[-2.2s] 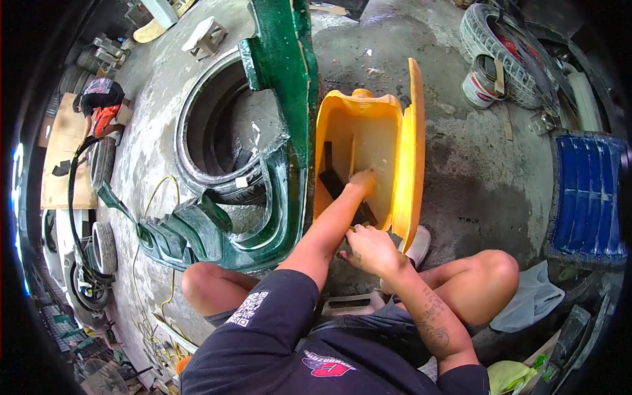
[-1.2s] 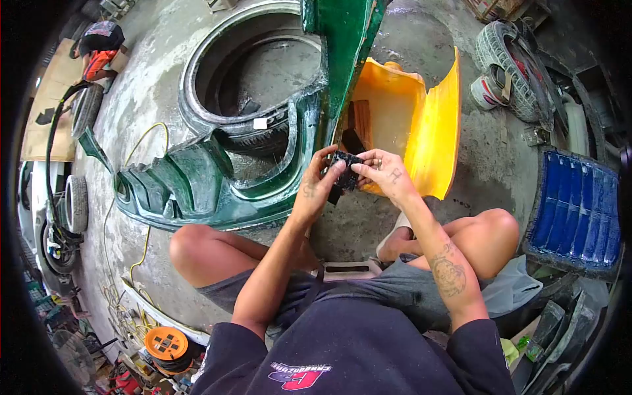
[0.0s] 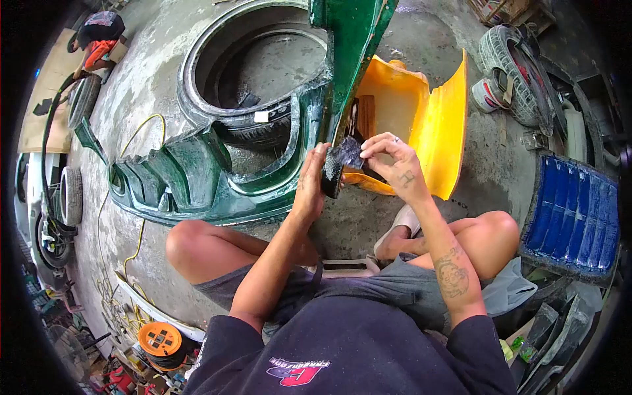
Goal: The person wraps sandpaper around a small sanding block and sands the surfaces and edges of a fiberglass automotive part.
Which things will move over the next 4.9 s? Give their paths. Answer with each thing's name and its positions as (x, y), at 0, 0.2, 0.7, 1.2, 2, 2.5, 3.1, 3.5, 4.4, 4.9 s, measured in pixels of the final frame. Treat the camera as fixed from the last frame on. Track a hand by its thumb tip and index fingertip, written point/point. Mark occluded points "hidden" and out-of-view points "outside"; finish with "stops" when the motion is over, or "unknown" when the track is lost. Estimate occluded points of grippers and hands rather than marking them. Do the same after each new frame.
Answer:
black sandpaper sheet: (348, 154) (340, 162) (346, 163) (358, 164) (351, 158) (359, 153) (349, 151) (357, 137) (361, 160) (362, 157)
small black sanding block: (332, 181) (333, 182) (331, 181) (336, 184) (339, 185) (341, 185) (338, 185) (323, 173) (329, 158) (333, 148)
left hand: (317, 146)/(331, 144) (328, 152)/(329, 141) (332, 154)/(327, 139) (345, 161)/(348, 168) (351, 164)/(349, 166) (351, 168)/(347, 167) (346, 163)/(342, 168) (323, 147)/(323, 153) (331, 153)/(329, 159) (356, 174)/(347, 149)
right hand: (367, 162)/(367, 156) (360, 171)/(358, 168) (363, 159)/(362, 156) (369, 153)/(367, 149) (364, 157)/(361, 157) (373, 151)/(368, 153) (354, 171)/(358, 169) (384, 147)/(389, 148) (368, 159)/(368, 147) (369, 154)/(370, 156)

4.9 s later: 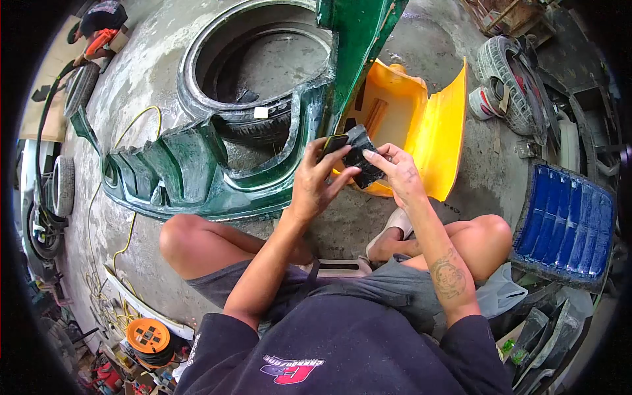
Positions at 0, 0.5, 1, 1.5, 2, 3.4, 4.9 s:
black sandpaper sheet: (362, 156) (357, 162) (355, 159) (354, 158) (346, 177) (338, 154) (357, 165)
small black sanding block: (334, 146) (336, 160) (332, 182) (332, 181) (325, 167) (327, 179) (331, 170)
left hand: (355, 173)/(348, 148) (354, 170)/(346, 157) (344, 159)/(343, 161) (346, 162)/(343, 160) (341, 159)/(339, 157) (335, 158)/(327, 148) (331, 150)/(326, 135)
right hand: (369, 154)/(370, 156) (364, 161)/(367, 138) (357, 169)/(359, 145) (359, 163)/(359, 145) (353, 171)/(352, 164) (353, 180)/(347, 172) (370, 153)/(368, 154)

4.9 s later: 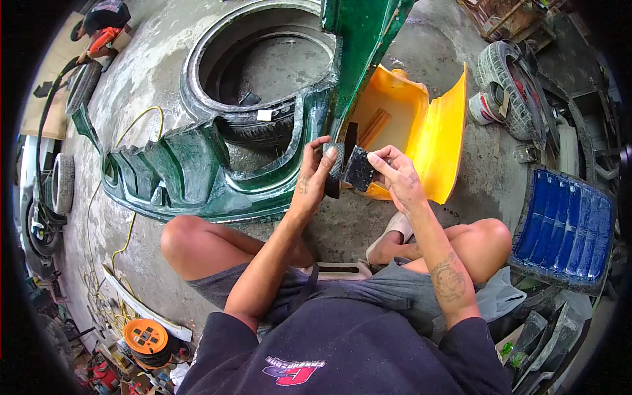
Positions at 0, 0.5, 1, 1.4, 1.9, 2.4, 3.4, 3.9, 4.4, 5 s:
black sandpaper sheet: (359, 168) (358, 174) (343, 164) (346, 169) (340, 182) (350, 164) hidden hidden (401, 136) (363, 200)
small black sanding block: (334, 173) (336, 161) (339, 186) (343, 194) hidden hidden hidden hidden hidden hidden
left hand: (334, 153)/(330, 139) (348, 171)/(341, 143) (342, 162)/(331, 144) (344, 166)/(334, 150) (328, 162)/(326, 148) (350, 170)/(345, 133) (345, 121)/(357, 103) (362, 133)/(380, 116) (392, 155)/(392, 137) (364, 222)/(366, 216)
right hand: (373, 156)/(371, 157) (369, 162)/(364, 155) (361, 170)/(362, 168) (361, 166)/(360, 168) (350, 170)/(347, 172) (360, 150)/(358, 153) (370, 129)/(383, 121) (417, 171)/(436, 155) (397, 146)/(406, 133) (441, 275)/(460, 251)

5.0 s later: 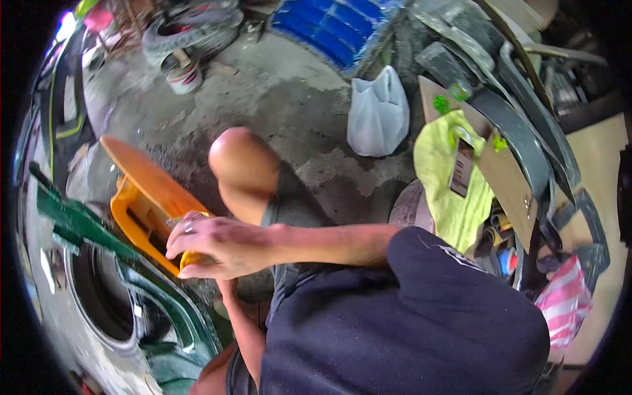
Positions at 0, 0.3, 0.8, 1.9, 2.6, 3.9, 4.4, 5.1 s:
black sandpaper sheet: (210, 253) (235, 263) (234, 267) (232, 265) (220, 271) hidden (151, 298) (146, 287)
left hand: (229, 257)/(226, 252) (239, 258)/(234, 257) (237, 261)/(234, 261) (237, 261)/(233, 261) (229, 264)/(224, 262) (159, 232)/(154, 228) (151, 293)/(150, 299) (145, 283)/(143, 285)
right hand: (192, 279)/(175, 252) (286, 236)/(305, 171) (286, 228)/(293, 181) (267, 230)/(285, 171) (155, 296)/(134, 275) (125, 254)/(114, 242) (149, 270)/(145, 253) (135, 254)/(144, 247)

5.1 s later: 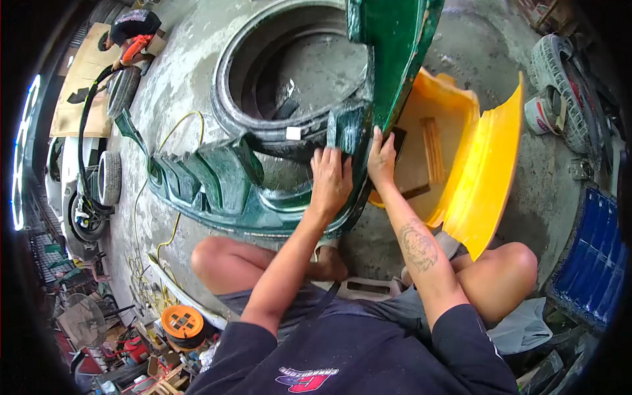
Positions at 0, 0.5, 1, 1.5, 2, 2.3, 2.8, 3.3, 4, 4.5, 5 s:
black sandpaper sheet: (342, 158) (359, 124) (346, 150) (341, 125) (339, 138) hidden hidden hidden (338, 125) (339, 138) (345, 113)
left hand: (348, 156)/(342, 152) (359, 135)/(354, 132) (352, 147)/(345, 143) (344, 132)/(334, 118) (344, 139)/(338, 135) (338, 135)/(328, 134) (335, 125)/(320, 121) (337, 120)/(321, 116) (344, 131)/(336, 124) (343, 139)/(335, 131) (349, 123)/(342, 115)

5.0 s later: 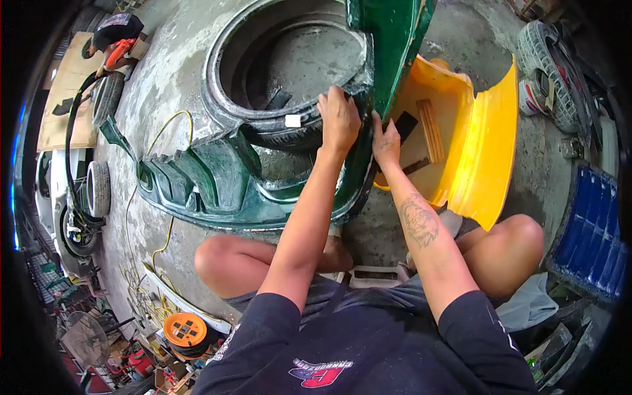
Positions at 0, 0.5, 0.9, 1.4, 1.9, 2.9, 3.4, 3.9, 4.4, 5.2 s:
black sandpaper sheet: (347, 97) (330, 95) (346, 104) (348, 121) (349, 120) (335, 116) (345, 111) (351, 113) (345, 111) (351, 114)
left hand: (351, 107)/(343, 99) (342, 94)/(326, 87) (352, 113)/(343, 111) (353, 120)/(345, 120) (354, 115)/(346, 118) (343, 114)/(335, 116) (352, 109)/(343, 112) stops

